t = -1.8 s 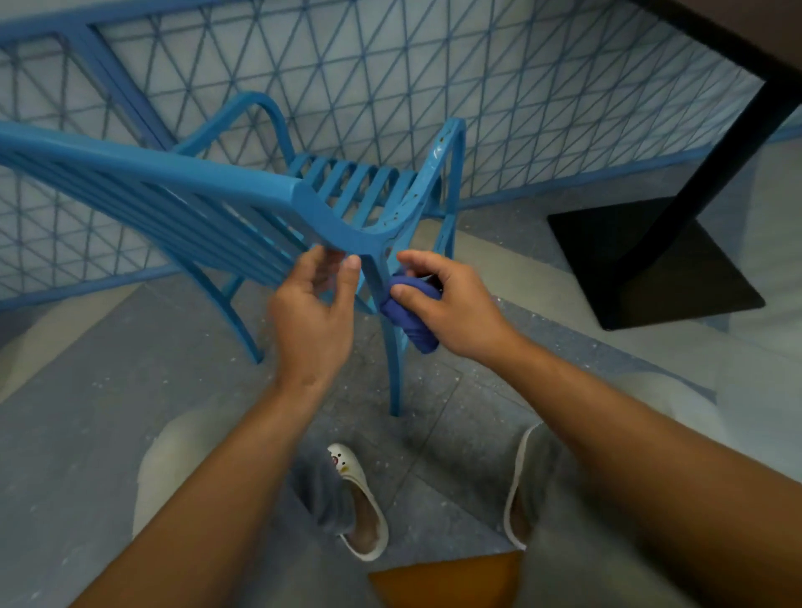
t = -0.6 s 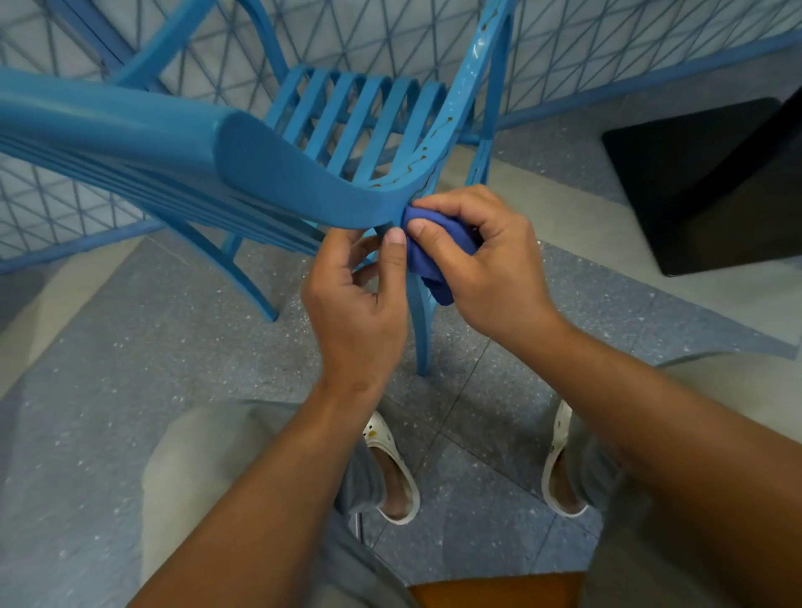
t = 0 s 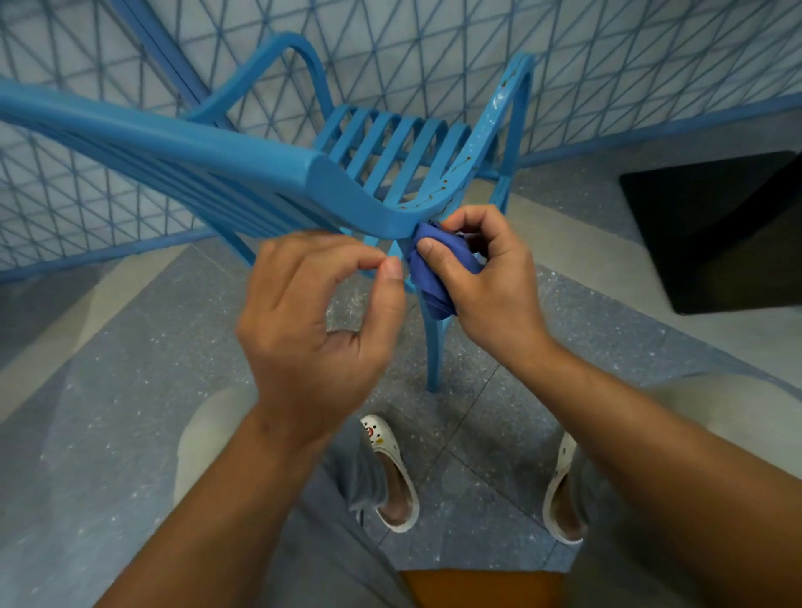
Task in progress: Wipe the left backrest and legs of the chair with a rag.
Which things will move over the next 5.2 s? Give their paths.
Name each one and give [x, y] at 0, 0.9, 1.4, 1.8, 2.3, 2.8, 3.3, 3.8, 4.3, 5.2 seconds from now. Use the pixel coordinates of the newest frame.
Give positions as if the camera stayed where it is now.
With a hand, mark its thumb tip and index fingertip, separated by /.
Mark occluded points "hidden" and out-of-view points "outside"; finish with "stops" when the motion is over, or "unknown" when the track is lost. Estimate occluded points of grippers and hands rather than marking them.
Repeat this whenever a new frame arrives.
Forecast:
blue slatted armchair: [345, 194] [345, 194] [345, 194] [345, 194] [372, 191] [374, 189] [368, 190] [368, 189] [366, 189] [361, 191]
purple-blue rag: [437, 267] [445, 259] [445, 255] [482, 264] [463, 244] [460, 243] [470, 231] [475, 221] [479, 211] [486, 195]
left hand: [372, 250]/[365, 257] [348, 188]/[306, 140] [352, 206]/[300, 150] [444, 286]/[394, 256] [426, 242]/[423, 242] [423, 240]/[418, 243] [424, 237]/[419, 245] stops
right hand: [426, 243]/[440, 233] [442, 223]/[440, 213] [442, 219]/[438, 215] [487, 214]/[482, 217] [453, 223]/[452, 212] [448, 219]/[446, 212] [463, 197]/[460, 194] [469, 186]/[467, 184] [476, 177]/[470, 176] [484, 166]/[477, 164]

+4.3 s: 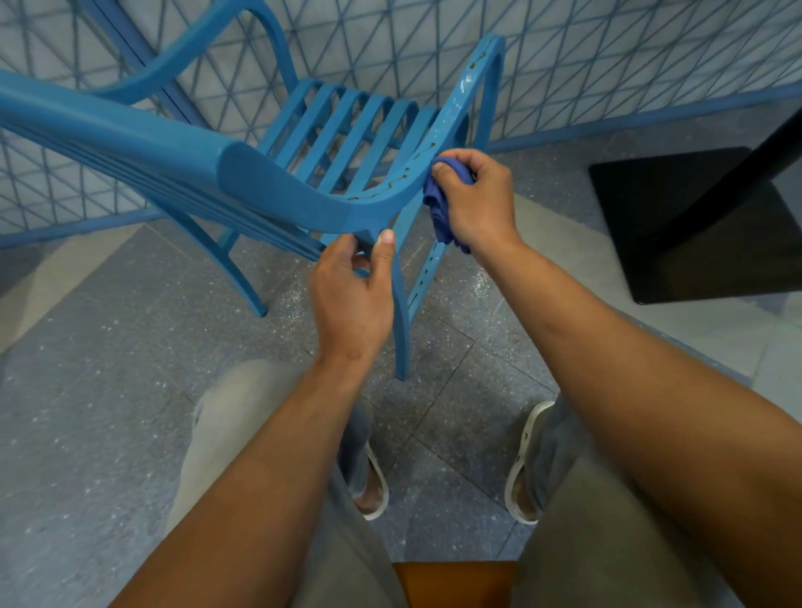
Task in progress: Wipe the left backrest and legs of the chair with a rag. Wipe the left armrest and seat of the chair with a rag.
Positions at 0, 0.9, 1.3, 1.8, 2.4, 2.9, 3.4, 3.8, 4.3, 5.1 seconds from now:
blue slatted armchair: [311, 178] [305, 179] [302, 176] [303, 175] [303, 177] [306, 177] [302, 186] [296, 203] [323, 179] [335, 121]
purple-blue rag: [442, 201] [450, 184] [446, 191] [444, 195] [446, 195] [446, 198] [452, 207] [457, 248] [460, 257] [429, 220]
left hand: [383, 226]/[380, 239] [383, 224]/[380, 234] [384, 224]/[381, 235] [383, 226]/[378, 234] [384, 226]/[380, 238] [383, 230]/[377, 233] [374, 252]/[364, 251] [345, 287]/[340, 286] [315, 261]/[315, 255] [282, 188]/[289, 187]
right hand: [439, 165]/[433, 164] [448, 153]/[442, 150] [445, 154]/[439, 150] [443, 157]/[439, 151] [443, 155]/[442, 156] [443, 157]/[423, 158] [443, 169]/[425, 169] [448, 207]/[428, 203] [461, 217]/[457, 228] [431, 186]/[425, 188]

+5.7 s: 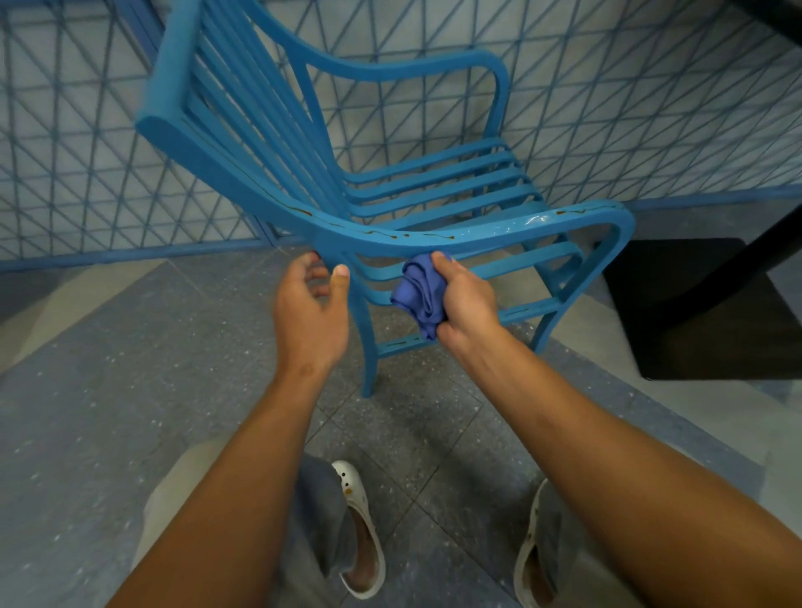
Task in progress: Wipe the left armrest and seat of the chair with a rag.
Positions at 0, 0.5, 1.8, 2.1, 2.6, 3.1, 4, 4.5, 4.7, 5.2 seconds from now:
blue slatted armchair: [376, 201] [365, 192] [346, 184] [341, 179] [340, 179] [337, 173] [351, 160] [358, 158] [354, 158] [353, 154]
purple-blue rag: [420, 293] [396, 305] [335, 239] [312, 219] [309, 220] [312, 214] [252, 168] [235, 139] [244, 145] [259, 156]
left hand: [338, 264]/[323, 255] [282, 231]/[286, 218] [239, 215]/[245, 195] [249, 215]/[259, 208] [249, 213]/[261, 210] [234, 197]/[214, 169] [135, 131]/[138, 101] [136, 96]/[138, 113] [136, 98]/[123, 107] [136, 100]/[125, 111]
right hand: [433, 259]/[425, 261] [392, 282]/[398, 251] [340, 240]/[316, 223] [316, 220]/[290, 202] [315, 221]/[291, 205] [300, 210]/[294, 188] [240, 158]/[221, 148] [212, 122]/[224, 143] [223, 134]/[232, 150] [237, 149]/[249, 170]

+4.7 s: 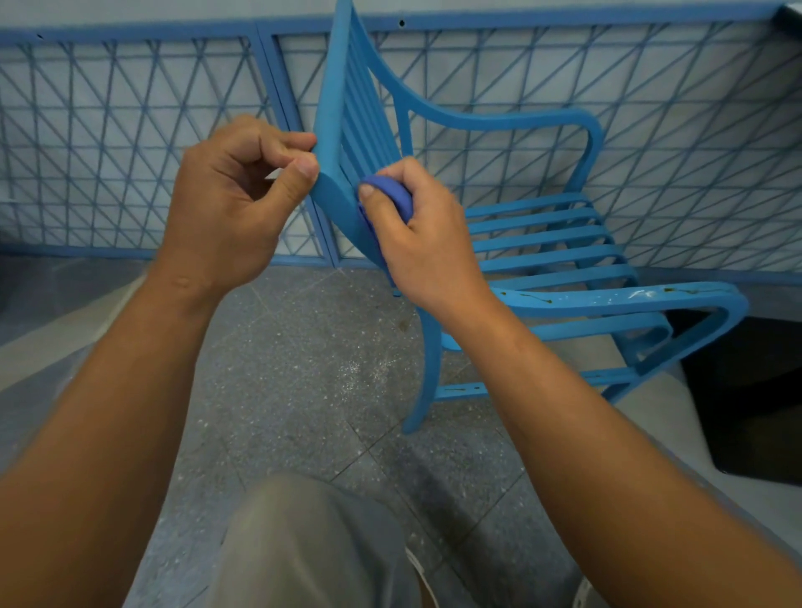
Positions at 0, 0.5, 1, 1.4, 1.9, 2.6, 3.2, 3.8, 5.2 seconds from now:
blue slatted armchair: [482, 219] [482, 216] [480, 224] [471, 231] [476, 229] [473, 240] [479, 244] [484, 251] [481, 276]
purple-blue rag: [386, 199] [396, 210] [418, 253] [497, 255] [466, 273] [513, 284] [494, 289] [531, 322] [448, 367]
left hand: [310, 153]/[301, 162] [309, 156]/[302, 166] [313, 156]/[309, 168] [413, 237]/[404, 213] [436, 266]/[426, 265] [430, 273]/[423, 278] [433, 274]/[424, 280] [464, 304]/[457, 281] [422, 314]/[423, 322]
right hand: [369, 188]/[374, 203] [377, 201]/[384, 222] [406, 247]/[410, 251] [491, 250]/[481, 251] [456, 281]/[449, 279] [507, 292]/[503, 289] [489, 286]/[485, 287] [516, 320]/[511, 310] [443, 352]/[444, 352]

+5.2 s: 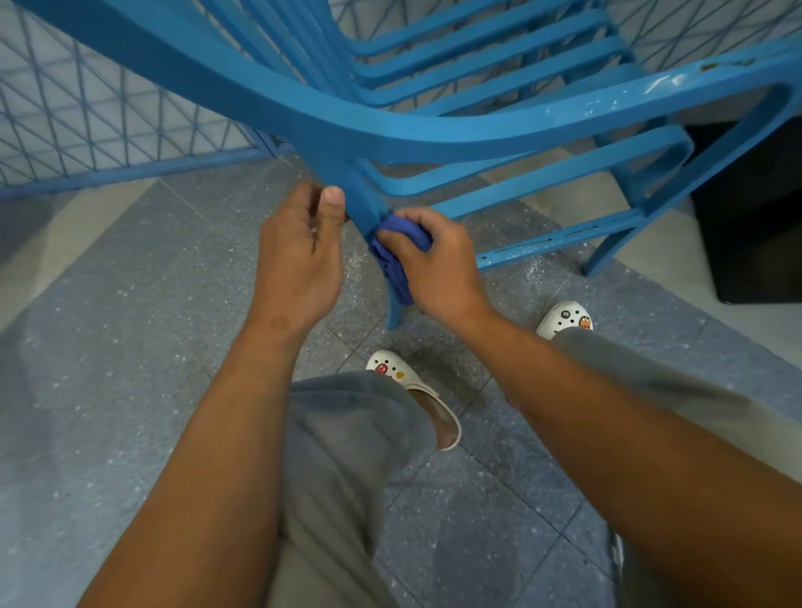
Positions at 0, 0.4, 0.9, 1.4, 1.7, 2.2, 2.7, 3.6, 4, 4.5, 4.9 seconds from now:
blue slatted armchair: [407, 100] [414, 103] [419, 97] [421, 98] [418, 102] [403, 98] [404, 94] [409, 98] [418, 119] stops
purple-blue rag: [397, 253] [386, 226] [395, 242] [386, 230] [433, 277] [409, 290] [407, 272] [449, 320] [409, 279] [408, 282] [409, 273]
left hand: [330, 183]/[344, 197] [333, 180]/[346, 198] [329, 177]/[348, 191] [336, 183]/[355, 195] [346, 196]/[359, 211] [357, 210]/[364, 214] [364, 212]/[367, 211] [399, 261]/[388, 266] [390, 273]/[389, 270] [387, 262]/[390, 265] [393, 264]/[393, 266]
right hand: [386, 235]/[388, 234] [372, 177]/[370, 186] [380, 198]/[376, 210] [377, 197]/[374, 192] [426, 251]/[416, 255] [406, 264]/[399, 261] [400, 241]/[395, 235] [450, 308]/[449, 302] [412, 269]/[402, 265] [412, 272]/[402, 267] [408, 267]/[400, 257]

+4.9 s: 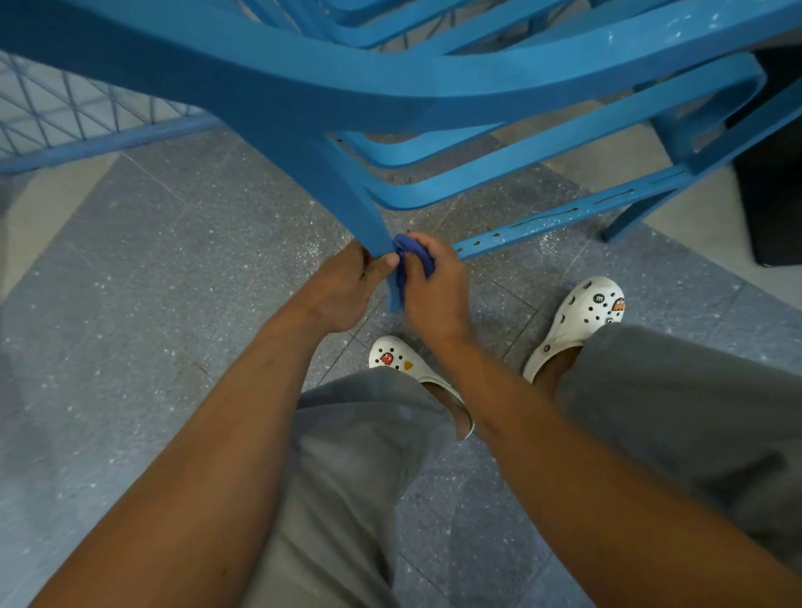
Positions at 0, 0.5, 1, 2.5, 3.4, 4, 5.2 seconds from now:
blue slatted armchair: [414, 63] [411, 68] [409, 63] [416, 63] [407, 64] [422, 65] [431, 81]
purple-blue rag: [411, 261] [422, 296] [419, 285] [452, 268] [472, 276] [485, 260] [503, 244]
left hand: [392, 252]/[391, 253] [398, 264]/[393, 270] [398, 261]/[392, 265] [434, 296]/[434, 298] [468, 255]/[464, 265] [479, 242]/[475, 241] [497, 243]/[492, 231]
right hand: [410, 254]/[400, 242] [423, 278]/[424, 287] [421, 257]/[430, 279] [444, 252]/[447, 275] [473, 246]/[474, 273] [514, 267]/[498, 266] [577, 222]/[566, 224]

